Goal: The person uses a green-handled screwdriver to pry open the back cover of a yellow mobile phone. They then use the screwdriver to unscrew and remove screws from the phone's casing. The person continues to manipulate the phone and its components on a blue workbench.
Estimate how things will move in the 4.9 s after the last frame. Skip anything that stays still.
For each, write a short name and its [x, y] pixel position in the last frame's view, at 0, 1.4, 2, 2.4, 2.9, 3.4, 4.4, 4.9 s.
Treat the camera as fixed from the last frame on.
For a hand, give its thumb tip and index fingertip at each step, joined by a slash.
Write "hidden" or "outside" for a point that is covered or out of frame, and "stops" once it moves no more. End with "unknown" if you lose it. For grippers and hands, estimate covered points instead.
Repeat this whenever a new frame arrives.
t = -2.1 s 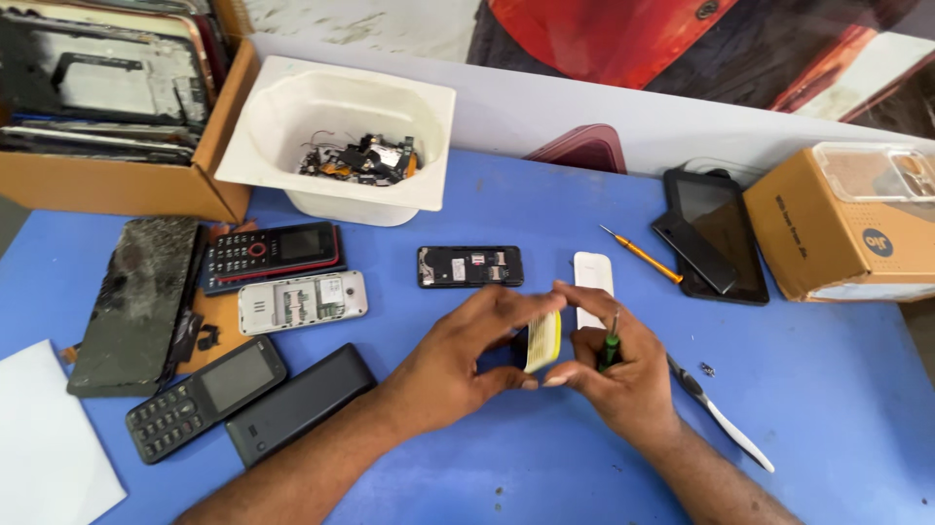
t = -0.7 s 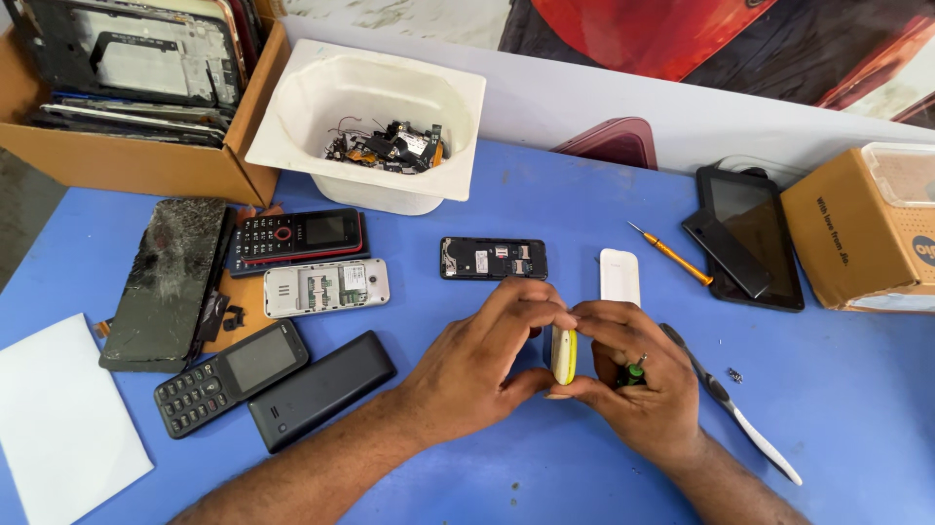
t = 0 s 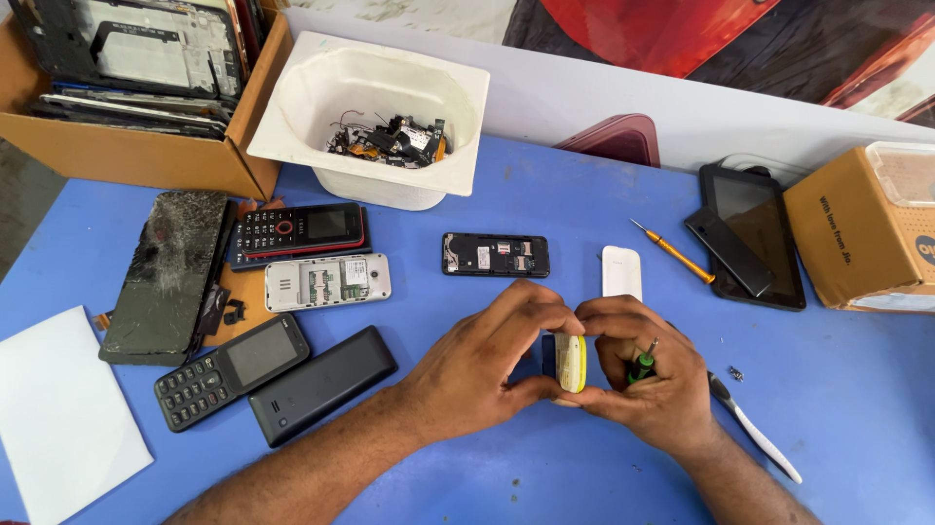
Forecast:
yellow and white mobile phone: [570, 362] [576, 374] [567, 368] [555, 347] [517, 300] [531, 300] [504, 262] [507, 262]
green-handled screwdriver: [643, 365] [626, 339] [611, 349] [607, 351] [614, 376] [617, 387] [599, 339] [582, 341]
left hand: [559, 399]/[574, 328] [553, 398]/[573, 295] [553, 354]/[552, 307] [542, 333]/[540, 287] [497, 281]/[503, 253] [538, 323]/[517, 245] [508, 276]/[487, 208] [513, 283]/[475, 204]
right hand: [563, 397]/[587, 330] [586, 319]/[573, 317] [570, 327]/[557, 326] [575, 328]/[547, 303] [559, 364]/[564, 322] [562, 365]/[574, 335] [596, 345]/[571, 329] [581, 348]/[563, 317]

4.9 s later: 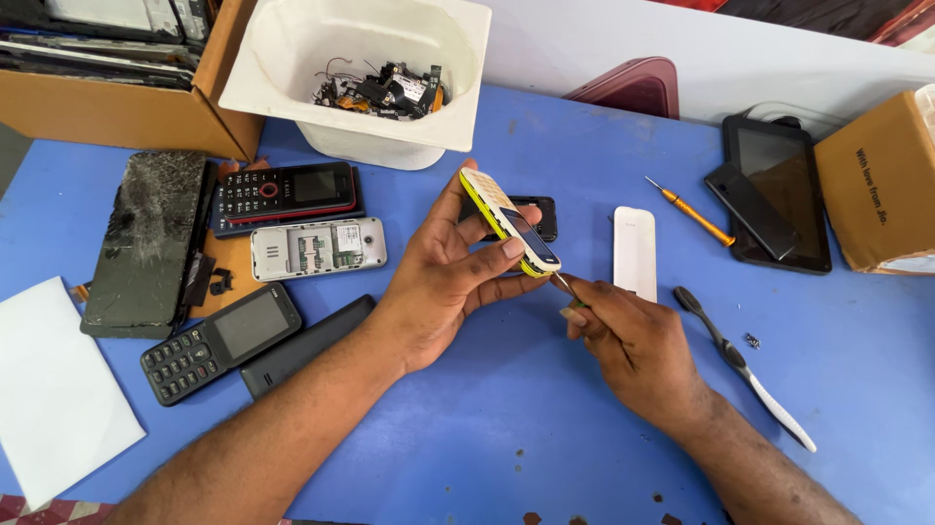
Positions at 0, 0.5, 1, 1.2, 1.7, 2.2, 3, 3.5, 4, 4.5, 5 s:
yellow and white mobile phone: [508, 222] [507, 230] [509, 231] [511, 232] [513, 235] [515, 236] [515, 235] [512, 240] [514, 231] stops
green-handled screwdriver: [587, 306] [583, 309] [590, 320] [599, 321] [596, 325] [589, 326] [591, 324] [585, 324] [602, 328] [607, 355] [598, 331]
left hand: [514, 245]/[474, 158] [522, 260]/[473, 167] [524, 257]/[477, 176] [522, 247]/[483, 186] [531, 263]/[477, 174] [531, 266]/[479, 181] [533, 268]/[479, 178] [532, 268]/[477, 181] [524, 258]/[491, 168] stops
right hand: [586, 314]/[568, 281] [565, 320]/[567, 281] [565, 316]/[558, 289] [574, 314]/[565, 284] [566, 319]/[566, 295] [560, 319]/[559, 299] [562, 315]/[553, 303] [560, 312]/[562, 295] [568, 316]/[558, 310] [577, 307]/[550, 329] [565, 307]/[557, 304]

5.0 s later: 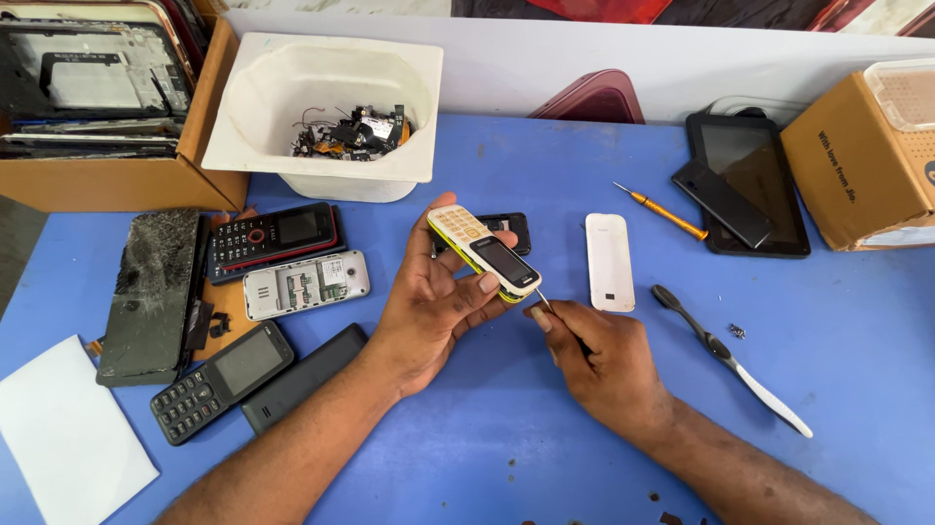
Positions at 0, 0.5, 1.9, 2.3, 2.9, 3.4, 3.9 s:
yellow and white mobile phone: [484, 251] [486, 253] [486, 259] [487, 260] [497, 262] stops
green-handled screwdriver: [577, 340] [596, 358] [586, 331] [586, 333] [598, 342] [578, 322] [591, 332]
left hand: [494, 280]/[455, 196] [497, 284]/[457, 194] [492, 273]/[462, 216] [492, 273]/[465, 211] [480, 280]/[490, 206] [486, 274]/[500, 223] [489, 273]/[497, 221]
right hand: [541, 320]/[535, 318] [555, 313]/[538, 348] [549, 324]/[562, 336] [549, 321]/[567, 336] [563, 328]/[565, 319] [572, 328]/[575, 304] [568, 323]/[553, 342]

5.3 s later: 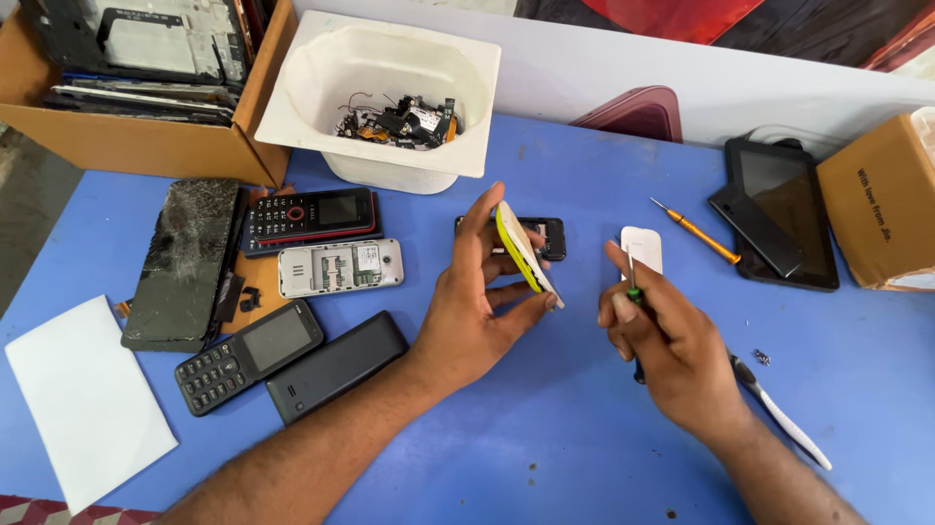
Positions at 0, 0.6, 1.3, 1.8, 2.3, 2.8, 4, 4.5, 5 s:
yellow and white mobile phone: [526, 252] [554, 287] [549, 288] [558, 295] [548, 298] [544, 299] [548, 305] stops
green-handled screwdriver: [636, 303] [607, 354] [609, 357] [587, 362] [576, 363] [590, 366] [580, 366] stops
left hand: [553, 303]/[496, 189] [563, 335]/[543, 226] [559, 320]/[536, 248] [567, 322]/[547, 263] [575, 325]/[540, 269] [575, 322]/[542, 275] stops
right hand: [621, 307]/[609, 254] [584, 351]/[583, 303] [583, 360]/[582, 306] [574, 370]/[564, 355] [569, 370]/[555, 359] [571, 367]/[563, 343] [573, 372]/[553, 366] [576, 371]/[547, 374] [569, 369]/[547, 363]

